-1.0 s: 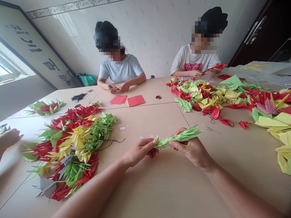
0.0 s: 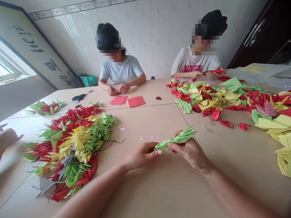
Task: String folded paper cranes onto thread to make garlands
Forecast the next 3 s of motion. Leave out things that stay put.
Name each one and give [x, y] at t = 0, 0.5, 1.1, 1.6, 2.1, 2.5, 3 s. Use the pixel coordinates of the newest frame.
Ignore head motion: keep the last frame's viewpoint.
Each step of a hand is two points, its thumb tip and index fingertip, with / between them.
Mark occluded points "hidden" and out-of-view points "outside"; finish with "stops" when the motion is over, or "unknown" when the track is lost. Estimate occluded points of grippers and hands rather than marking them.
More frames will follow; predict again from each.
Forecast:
string of green paper cranes: [176, 140] [175, 139] [168, 145] [164, 139] [166, 142] stops
left hand: [162, 150]/[159, 157] [162, 150]/[156, 158] [165, 159]/[164, 134] [161, 148]/[165, 138] [163, 150]/[168, 145] [160, 147]/[164, 137] [161, 148]/[166, 139]
right hand: [169, 143]/[174, 142] [168, 143]/[173, 144] [162, 152]/[163, 155] [168, 142]/[163, 144] [170, 138]/[172, 142] [171, 137]/[169, 142] [169, 138]/[168, 141]

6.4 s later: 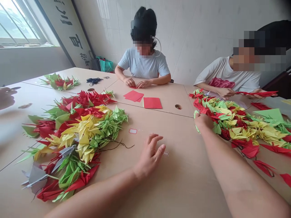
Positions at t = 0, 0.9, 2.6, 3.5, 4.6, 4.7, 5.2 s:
string of green paper cranes: [197, 120] hidden [203, 123] stops
string of red paper cranes: hidden hidden hidden [67, 112] [129, 94] [145, 104] [176, 163]
left hand: [164, 146]/[164, 139] [163, 144]/[166, 144] [89, 96]/[91, 97] [77, 85]/[74, 87] [130, 46]/[130, 50] [151, 61]/[152, 64] [160, 140]/[158, 134]
right hand: [197, 114]/[198, 117] [185, 116]/[189, 113] [175, 145]/[178, 136] [175, 145]/[177, 136] [180, 142]/[181, 135] [183, 141]/[182, 135] [197, 143]/[187, 137]

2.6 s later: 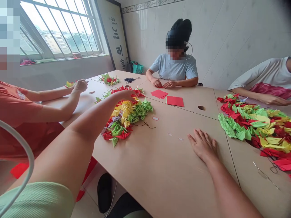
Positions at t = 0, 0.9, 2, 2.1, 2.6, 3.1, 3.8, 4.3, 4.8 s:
string of red paper cranes: hidden [120, 94] [160, 84] [170, 91] [188, 148] [184, 146] [184, 145] [183, 153] [177, 151]
left hand: [134, 85]/[133, 86] [127, 78]/[126, 79] [166, 54]/[166, 56] [178, 63]/[179, 65] [177, 122]/[176, 120] [180, 138]/[181, 127] [175, 136]/[175, 128] [181, 139]/[178, 138] [183, 136]/[185, 129]
right hand: [189, 135]/[195, 130] [190, 135]/[194, 130] [196, 133]/[198, 129] [198, 132]/[199, 129] [211, 133]/[204, 130] [192, 157]/[191, 140] [186, 160]/[185, 143] [197, 179]/[185, 163] [199, 147]/[196, 143]

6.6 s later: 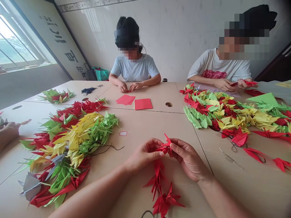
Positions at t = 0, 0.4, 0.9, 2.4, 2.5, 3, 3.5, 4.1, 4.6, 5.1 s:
string of red paper cranes: [161, 176] [160, 176] [161, 173] [155, 159] [155, 158] [155, 160] [157, 157] [156, 158] [159, 157] [158, 153]
left hand: [164, 154]/[164, 147] [164, 155]/[159, 150] [165, 155]/[161, 149] [160, 155]/[161, 145] [159, 156]/[161, 145] [160, 155]/[161, 145] [158, 149]/[162, 145] [160, 151]/[159, 140] [162, 156]/[163, 139] [158, 146]/[157, 136]
right hand: [171, 144]/[166, 140] [171, 144]/[168, 140] [176, 140]/[174, 136] [182, 135]/[184, 132] [182, 135]/[184, 132] [169, 145]/[170, 133] [178, 139]/[179, 131] [166, 147]/[172, 128] [170, 144]/[177, 127] [171, 142]/[174, 131]

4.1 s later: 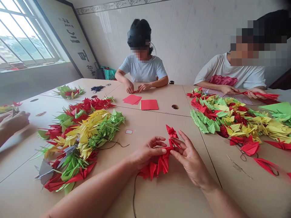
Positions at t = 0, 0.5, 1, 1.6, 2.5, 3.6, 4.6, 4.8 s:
string of red paper cranes: [161, 158] [164, 157] [162, 154] [161, 153] [163, 147] [164, 146] [161, 173] [161, 174]
left hand: [166, 151]/[165, 140] [168, 156]/[168, 140] [164, 146]/[163, 137] [161, 140]/[161, 136] [164, 148]/[161, 132] [164, 146]/[165, 136] [159, 137]/[159, 133] [165, 144]/[163, 137]
right hand: [172, 148]/[178, 130] [177, 145]/[183, 129] [177, 143]/[180, 133] [172, 152]/[167, 151] [177, 145]/[176, 145] [176, 148]/[173, 145] [176, 145]/[175, 138] [173, 150]/[168, 142]

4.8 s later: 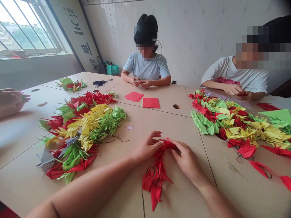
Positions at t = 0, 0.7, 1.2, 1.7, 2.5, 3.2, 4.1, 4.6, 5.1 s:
string of red paper cranes: [159, 169] [157, 171] [158, 172] [157, 171] [155, 163] [157, 168] [154, 171] [155, 174] [155, 176]
left hand: [165, 141]/[163, 134] [168, 145]/[170, 143] [166, 143]/[169, 143] [166, 144]/[168, 143] [167, 147]/[169, 141] [169, 147]/[172, 144] [168, 144]/[165, 148] [169, 149]/[169, 149] [170, 154]/[164, 152]
right hand: [172, 148]/[167, 140] [172, 147]/[170, 141] [174, 144]/[174, 139] [175, 144]/[173, 140] [186, 138]/[188, 133] [175, 147]/[173, 142] [170, 148]/[170, 153] [172, 152]/[170, 155] [170, 153]/[172, 159]

